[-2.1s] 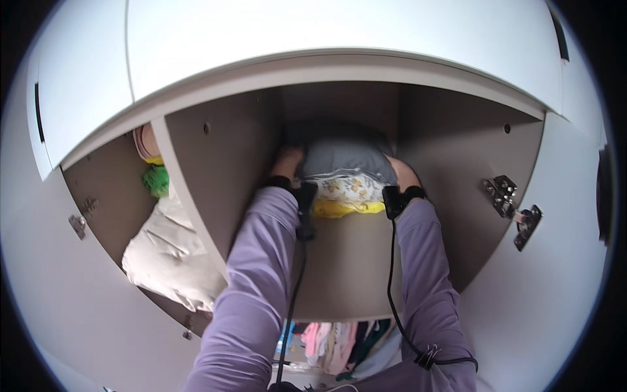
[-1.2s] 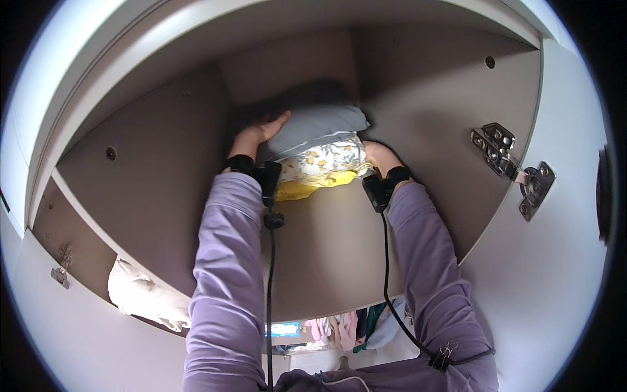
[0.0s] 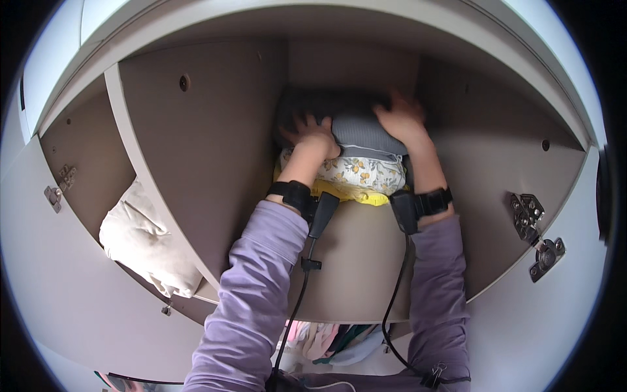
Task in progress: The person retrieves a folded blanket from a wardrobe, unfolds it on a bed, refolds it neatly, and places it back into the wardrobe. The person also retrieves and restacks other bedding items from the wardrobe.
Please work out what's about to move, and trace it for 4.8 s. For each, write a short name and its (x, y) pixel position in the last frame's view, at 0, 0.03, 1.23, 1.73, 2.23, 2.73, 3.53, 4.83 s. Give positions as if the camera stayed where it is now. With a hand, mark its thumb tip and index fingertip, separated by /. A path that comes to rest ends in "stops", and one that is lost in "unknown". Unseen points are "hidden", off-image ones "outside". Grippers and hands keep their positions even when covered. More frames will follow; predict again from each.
stack of folded gray, floral and yellow bedding: (343, 153) (342, 152) (339, 151) (329, 174) (329, 174) (329, 174) hidden hidden
left hand: (331, 152)/(326, 119) (331, 153)/(326, 118) (306, 159)/(315, 125) (327, 212)/(327, 172) (193, 326)/(185, 313) (212, 346)/(211, 341) (237, 384)/(238, 382) (217, 385)/(218, 383)
right hand: (372, 112)/(385, 102) (358, 104)/(371, 91) (368, 176)/(361, 127) (357, 205)/(365, 147) (254, 322)/(258, 283) (260, 297)/(262, 288) (255, 355)/(256, 352) (266, 350)/(273, 345)

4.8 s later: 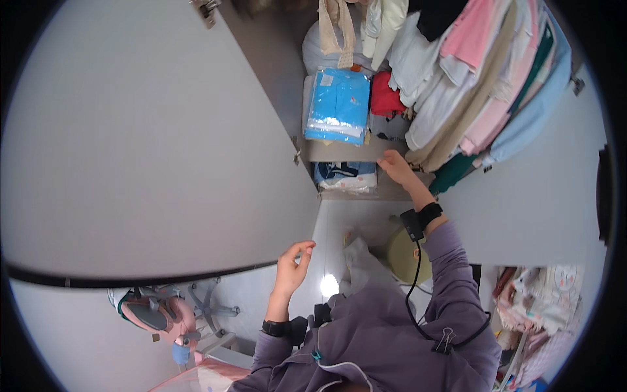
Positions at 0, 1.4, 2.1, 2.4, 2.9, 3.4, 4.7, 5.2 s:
blue shirts in plastic packaging: (338, 106) (337, 111) (354, 164) (377, 209) (405, 352) outside outside outside
left hand: (310, 248)/(311, 244) (331, 136)/(328, 138) (334, 204)/(330, 199) (336, 241)/(334, 236) (379, 325)/(389, 315) outside (301, 384)/(304, 379) (343, 368)/(344, 363)
right hand: (378, 159)/(383, 152) (362, 133)/(363, 135) (375, 191)/(373, 187) (389, 245)/(390, 239) (382, 364)/(388, 362) outside (258, 391)/outside outside

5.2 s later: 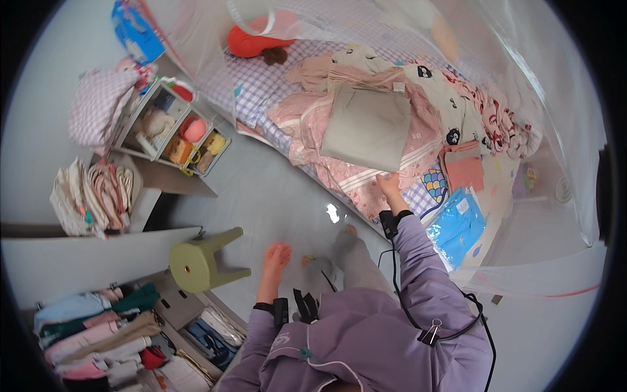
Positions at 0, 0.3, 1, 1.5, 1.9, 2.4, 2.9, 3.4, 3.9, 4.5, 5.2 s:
folded gray-beige cloth: (366, 127) (367, 128) (458, 176) (481, 197) stops
pink and cream floral duvet cover: (343, 169) (343, 169) (343, 169) (346, 151) (352, 140) (365, 146) (389, 172) (383, 184) (384, 211) (340, 176) (357, 174)
left hand: (279, 245)/(282, 242) (303, 208)/(305, 208) (427, 158)/(425, 159) (305, 130)/(298, 134) (357, 172)/(361, 172) (346, 193)/(347, 189) (394, 188)/(398, 185) (353, 159)/(360, 154) (359, 157)/(368, 160) (241, 81)/(267, 75) (378, 288)/(380, 286)
right hand: (376, 174)/(392, 169) (386, 156)/(399, 159) (467, 199)/(470, 199) (391, 189)/(402, 184) (361, 150)/(362, 154) (388, 240)/(394, 226) (399, 299)/(403, 294) (413, 310)/(417, 315) (403, 340)/(410, 343) (394, 334)/(399, 338) (389, 289)/(407, 254)

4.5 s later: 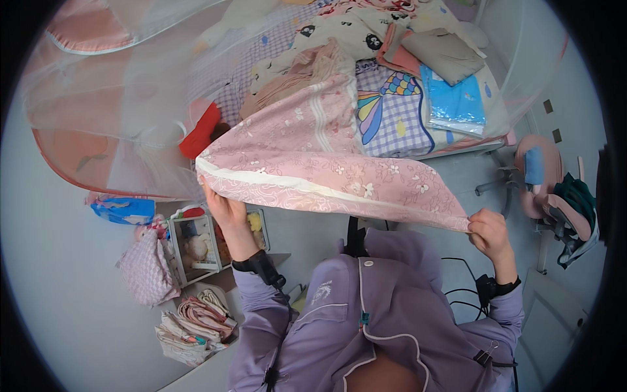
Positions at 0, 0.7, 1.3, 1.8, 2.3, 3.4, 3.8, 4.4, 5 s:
pink and cream floral duvet cover: (318, 162) (302, 170) (312, 160) (359, 154) (360, 138) (405, 160) (357, 181) (362, 167) (381, 172)
left hand: (201, 178)/(209, 159) (405, 206)/(408, 202) (406, 221)/(415, 206) (369, 167)/(371, 153) (366, 159)/(368, 146) (296, 138)/(299, 126) (362, 137)/(371, 126) (382, 160)/(390, 150) (400, 185)/(406, 168)
right hand: (473, 227)/(477, 226) (405, 199)/(402, 160) (437, 167)/(441, 166) (584, 188)/(579, 184) (546, 187)/(547, 180) (567, 179)/(565, 171) (388, 148)/(385, 121) (421, 175)/(418, 162) (466, 170)/(464, 157)

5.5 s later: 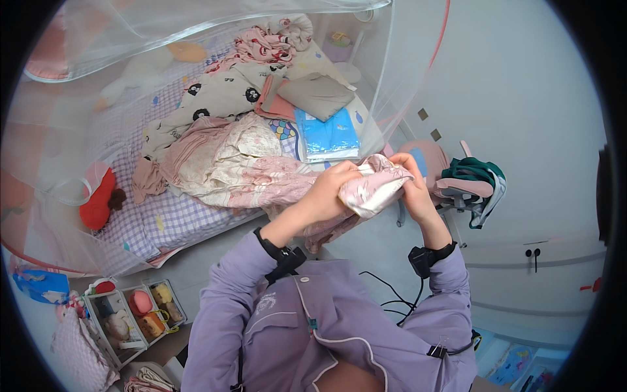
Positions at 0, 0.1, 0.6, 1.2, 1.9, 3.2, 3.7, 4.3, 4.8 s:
pink and cream floral duvet cover: (279, 176) (284, 177) (271, 174) (279, 177) (316, 173) (323, 200) (272, 197) (254, 221) (233, 265)
left hand: (358, 200)/(362, 183) (359, 192)/(364, 178) (345, 179)/(346, 172) (328, 190)/(335, 185) (225, 166)/(221, 163) (290, 268)/(293, 260) (138, 242)/(135, 223) (162, 286)/(159, 279) (167, 302)/(167, 301)
right hand: (393, 175)/(390, 161) (389, 187)/(395, 160) (350, 226)/(357, 193) (393, 174)/(393, 167) (519, 143)/(513, 136) (556, 163)/(550, 157) (461, 139)/(454, 138) (449, 106)/(444, 107) (377, 66)/(371, 68)

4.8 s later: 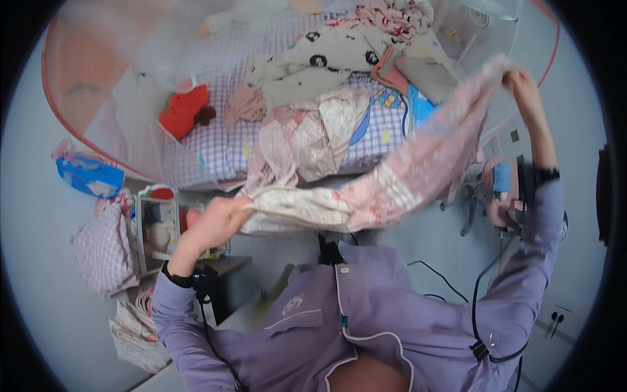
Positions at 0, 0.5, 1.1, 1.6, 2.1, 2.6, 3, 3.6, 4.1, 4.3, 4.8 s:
pink and cream floral duvet cover: (353, 191) (310, 260) (280, 212) (236, 190) (185, 283) (169, 310) (184, 321) (232, 245) (284, 218) (311, 233) (333, 217)
left hand: (254, 212)/(252, 212) (247, 346)/(238, 327) (28, 122)/(57, 82) unknown
right hand: (508, 67)/(501, 67) (348, 239)/(326, 228) (365, 135)/(363, 104) (347, 247)/(352, 217) (310, 150)/(306, 151) (303, 190)/(301, 187) (315, 159)/(306, 163) (494, 55)/(464, 46) (555, 118)/(537, 105) (561, 142)/(549, 138) (562, 157)/(557, 150)

